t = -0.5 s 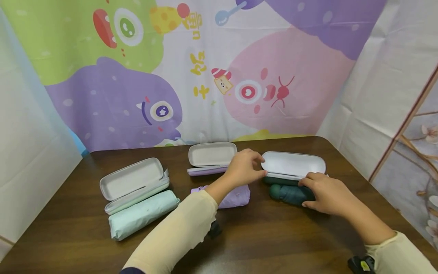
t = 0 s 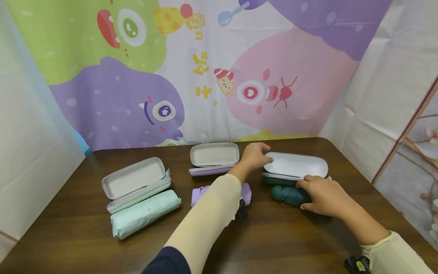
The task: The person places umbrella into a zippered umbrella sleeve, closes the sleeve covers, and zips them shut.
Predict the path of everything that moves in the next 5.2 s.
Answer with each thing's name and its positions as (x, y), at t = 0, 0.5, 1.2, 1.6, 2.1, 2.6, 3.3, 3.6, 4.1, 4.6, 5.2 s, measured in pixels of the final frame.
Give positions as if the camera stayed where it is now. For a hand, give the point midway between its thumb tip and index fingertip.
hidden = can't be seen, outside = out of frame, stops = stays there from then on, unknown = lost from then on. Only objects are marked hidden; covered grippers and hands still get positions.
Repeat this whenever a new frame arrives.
dark green folded umbrella: (297, 196) (297, 198) (300, 207) (305, 208) (303, 183) (299, 179) (298, 180) (298, 180) (300, 179) (300, 179) hidden
dark green zippered umbrella case: (296, 170) (296, 170) (297, 172) (297, 171) (298, 170) (300, 170) (301, 170) (301, 171) (301, 173) (301, 174) (301, 179)
left hand: (267, 153) (263, 154) (263, 159) (265, 156) (268, 154) (269, 152) (270, 150) (270, 151) (271, 154) (276, 156) (278, 166)
right hand: (294, 196) (292, 196) (292, 205) (297, 204) (298, 183) (292, 176) (290, 176) (290, 176) (308, 156) (316, 157) (314, 172)

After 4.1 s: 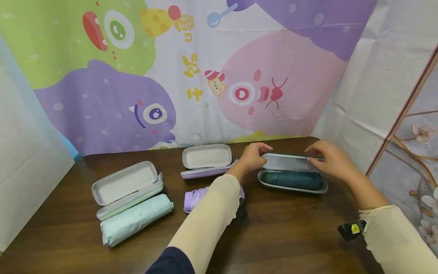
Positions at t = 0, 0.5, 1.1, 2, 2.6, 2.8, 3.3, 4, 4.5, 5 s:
dark green zippered umbrella case: (293, 173) (293, 174) (293, 179) (294, 183) (295, 190) (297, 188) (299, 181) (294, 161) (295, 161) (298, 160)
left hand: (264, 154) (269, 156) (271, 167) (275, 171) (278, 183) (279, 181) (279, 168) (279, 156) (281, 159) (275, 161)
right hand: (299, 156) (308, 157) (307, 171) (307, 175) (315, 169) (317, 169) (321, 164) (308, 158) (299, 154) (301, 152)

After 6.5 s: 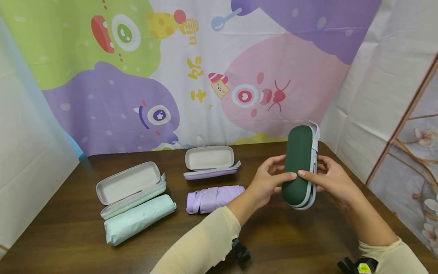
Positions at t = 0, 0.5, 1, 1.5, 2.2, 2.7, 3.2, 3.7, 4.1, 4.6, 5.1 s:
dark green zippered umbrella case: (300, 167) (296, 170) (292, 171) (292, 173) (290, 175) (287, 177) (281, 170) (272, 162) (270, 159) (273, 161) (272, 163)
left hand: (285, 163) (279, 161) (274, 158) (274, 159) (273, 161) (271, 162) (265, 159) (255, 152) (249, 149) stops
right hand: (300, 161) (294, 166) (296, 164) (297, 157) (300, 158) (296, 158) (294, 165) (293, 168) (296, 170) stops

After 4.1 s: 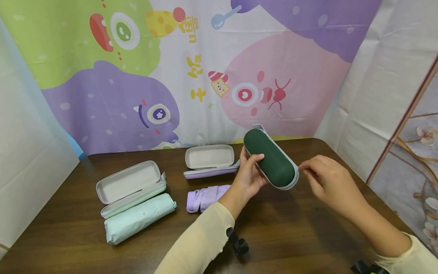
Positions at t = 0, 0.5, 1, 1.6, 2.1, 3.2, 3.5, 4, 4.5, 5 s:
dark green zippered umbrella case: (270, 158) (274, 160) (272, 162) (267, 158) (271, 157) (284, 151) (283, 152) (289, 156) (291, 155) (289, 164)
left hand: (249, 148) (252, 147) (252, 149) (247, 149) (248, 151) (249, 146) (251, 148) (259, 156) (266, 157) (265, 163)
right hand: (296, 169) (301, 170) (299, 171) (290, 181) (284, 182) (317, 163) (312, 164) (293, 167) (298, 163) (302, 164)

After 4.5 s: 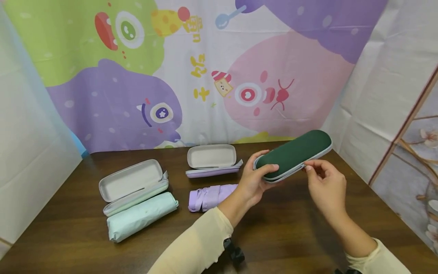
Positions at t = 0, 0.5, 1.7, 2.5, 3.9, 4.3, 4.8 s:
dark green zippered umbrella case: (294, 155) (291, 165) (278, 169) (264, 157) (266, 158) (267, 160) (279, 158)
left hand: (268, 157) (268, 163) (258, 152) (243, 148) (245, 151) (245, 152) (248, 146)
right hand: (301, 164) (305, 164) (298, 171) (293, 181) (278, 183) (293, 169) (304, 167)

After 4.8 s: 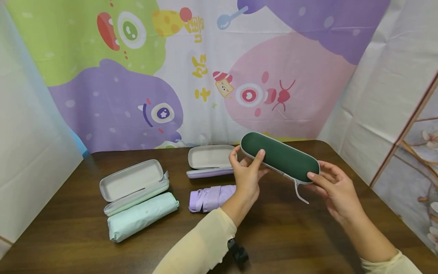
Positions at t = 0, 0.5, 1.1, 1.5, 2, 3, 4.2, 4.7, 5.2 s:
dark green zippered umbrella case: (280, 158) (292, 157) (296, 168) (296, 176) (294, 176) (289, 174) stops
left hand: (249, 147) (256, 145) (264, 164) (263, 173) (264, 176) (261, 173) (220, 177) (206, 171) (199, 159)
right hand: (305, 168) (322, 162) (321, 166) (317, 169) (310, 171) (305, 167) (251, 182) (234, 190) (226, 192)

